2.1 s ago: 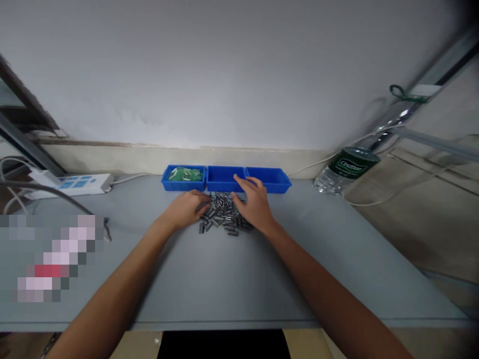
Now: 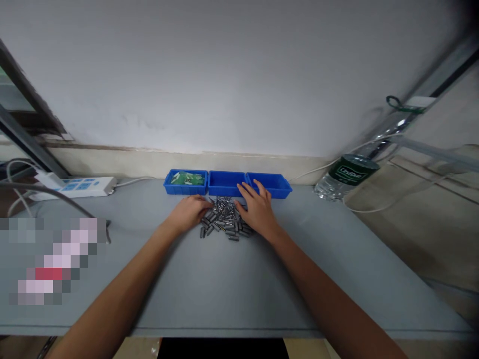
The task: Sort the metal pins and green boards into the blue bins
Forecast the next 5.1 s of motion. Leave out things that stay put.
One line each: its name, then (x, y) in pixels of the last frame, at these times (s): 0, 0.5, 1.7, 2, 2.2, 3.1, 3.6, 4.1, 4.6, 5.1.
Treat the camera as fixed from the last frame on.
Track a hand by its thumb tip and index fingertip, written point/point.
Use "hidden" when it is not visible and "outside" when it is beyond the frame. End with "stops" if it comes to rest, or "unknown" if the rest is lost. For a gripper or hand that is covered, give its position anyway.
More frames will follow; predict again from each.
small metal pin: hidden hidden hidden hidden hidden (216, 199) (231, 198) hidden hidden hidden
left hand: (206, 209)/(214, 209) (201, 208)/(208, 208) (208, 206)/(213, 205) (205, 207)/(206, 213) (204, 206)/(202, 212) (215, 199)/(213, 193) (211, 205)/(220, 200) (205, 208)/(209, 210) (203, 203)/(210, 201) (218, 200)/(220, 198)
right hand: (236, 200)/(237, 185) (235, 199)/(231, 190) (234, 196)/(231, 193) (258, 191)/(255, 181) (257, 195)/(252, 186) (233, 201)/(229, 191) (236, 195)/(233, 193) (255, 189)/(254, 180) (249, 190)/(247, 186) (228, 205)/(224, 202)

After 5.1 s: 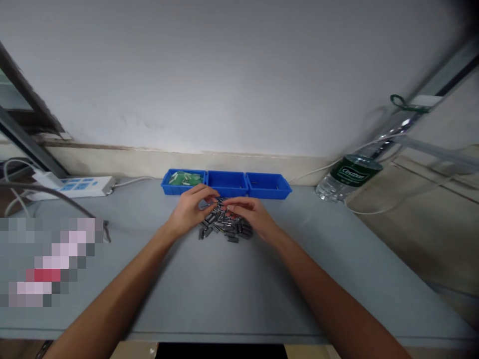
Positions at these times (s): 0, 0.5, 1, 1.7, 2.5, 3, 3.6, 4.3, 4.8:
small metal pin: (220, 203) (230, 201) hidden hidden hidden hidden hidden hidden hidden
left hand: (217, 201)/(219, 199) (210, 207)/(215, 200) (197, 205)/(201, 208) (215, 205)/(217, 207) (210, 207)/(208, 213) (204, 204)/(206, 208) (217, 208)/(219, 210) (203, 206)/(207, 210) (207, 200)/(213, 199)
right hand: (227, 207)/(223, 203) (234, 200)/(230, 196) (254, 192)/(259, 175) (225, 207)/(221, 200) (253, 187)/(253, 180) (249, 190)/(247, 185) (226, 208)/(224, 204) (257, 185)/(256, 179) (245, 190)/(245, 185)

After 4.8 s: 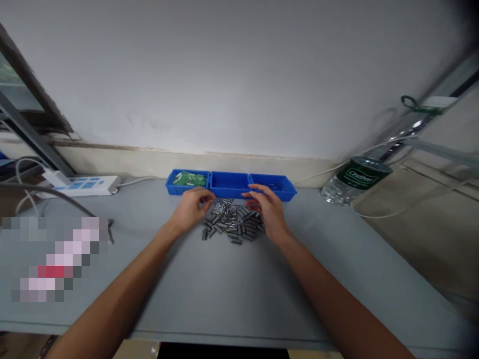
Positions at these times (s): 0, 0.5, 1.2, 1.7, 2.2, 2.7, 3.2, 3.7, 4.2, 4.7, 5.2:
small metal pin: (215, 199) (227, 203) hidden hidden hidden hidden hidden hidden hidden hidden hidden
left hand: (211, 201)/(216, 200) (221, 204)/(224, 205) unknown
right hand: (250, 191)/(249, 187) (236, 199)/(231, 200) (258, 191)/(255, 184) (229, 209)/(226, 202) (236, 203)/(232, 193) (243, 198)/(241, 184) (230, 207)/(227, 199) (227, 209)/(225, 205) (241, 200)/(238, 185) (241, 200)/(235, 192) (233, 205)/(230, 198)

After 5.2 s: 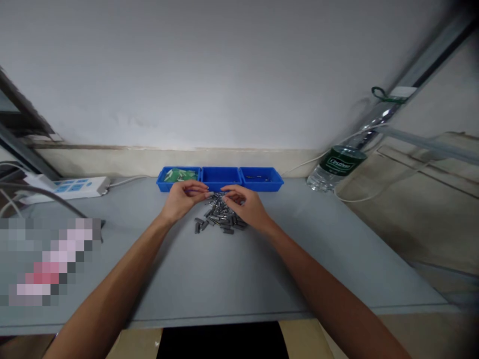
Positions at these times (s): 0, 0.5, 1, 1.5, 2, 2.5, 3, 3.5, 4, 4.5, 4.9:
thick metal pin: hidden hidden hidden (213, 197) (217, 201) (224, 188) hidden hidden hidden hidden hidden
thick metal pin: hidden hidden hidden hidden hidden hidden hidden hidden (202, 203) (215, 196) (218, 196)
left hand: (211, 195)/(207, 189) (215, 205)/(213, 193) (203, 215)/(212, 204) (212, 199)/(211, 190) (216, 204)/(214, 192) (202, 217)/(205, 215) (195, 222)/(203, 218) (195, 223)/(197, 222) (199, 205)/(199, 206) (213, 198)/(210, 194) (217, 200)/(214, 198)
right hand: (224, 198)/(221, 191) (223, 196)/(219, 193) (233, 190)/(230, 180) (226, 194)/(222, 188) (218, 203)/(216, 198) (229, 194)/(224, 186) (236, 189)/(230, 175) (230, 186)/(225, 176) (231, 189)/(224, 176) (220, 198)/(216, 190) (219, 201)/(216, 193)

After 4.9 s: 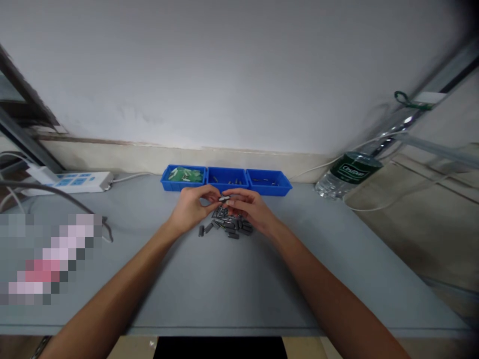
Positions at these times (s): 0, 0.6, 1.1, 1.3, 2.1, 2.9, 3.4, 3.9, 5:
thick metal pin: (201, 230) (201, 229) (210, 209) (214, 199) (225, 198) hidden hidden hidden hidden
thick metal pin: (209, 227) (209, 227) (209, 227) (209, 227) (209, 227) (215, 211) (219, 199) (231, 196) hidden
left hand: (223, 202)/(220, 200) (199, 231)/(202, 222) (203, 209)/(209, 204) (214, 202)/(212, 196) (215, 215)/(213, 207) (201, 214)/(211, 209) (220, 200)/(213, 194) (218, 219)/(218, 216) (215, 208)/(214, 209)
right hand: (226, 203)/(222, 195) (238, 198)/(231, 181) (239, 197)/(230, 188) (231, 201)/(227, 191) (228, 205)/(222, 194) (235, 197)/(231, 183) (225, 202)/(221, 194) (229, 198)/(227, 194) (230, 198)/(228, 193)

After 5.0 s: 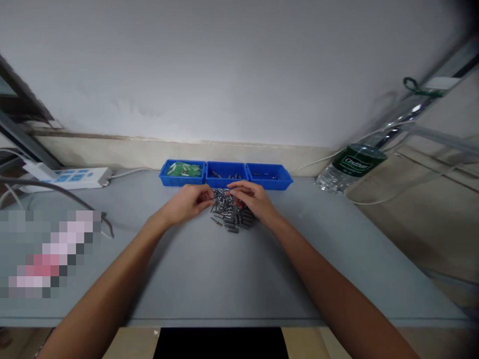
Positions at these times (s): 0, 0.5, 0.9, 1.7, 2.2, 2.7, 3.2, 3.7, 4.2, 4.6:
thick metal pin: hidden hidden hidden hidden (223, 197) (227, 183) hidden hidden hidden hidden
left hand: (214, 203)/(213, 203) (220, 197)/(214, 194) (215, 209)/(219, 208) (208, 209)/(213, 211) (216, 196)/(217, 199) (213, 219)/(210, 219) (212, 208)/(214, 212) (220, 199)/(221, 201) (216, 202)/(219, 201) (219, 203)/(221, 204)
right hand: (230, 192)/(227, 188) (225, 200)/(222, 191) (228, 194)/(226, 189) (233, 191)/(230, 183) (224, 201)/(221, 193) (230, 193)/(227, 184) (232, 192)/(230, 189) (231, 200)/(226, 195) (253, 176)/(250, 172) (262, 221)/(258, 216)

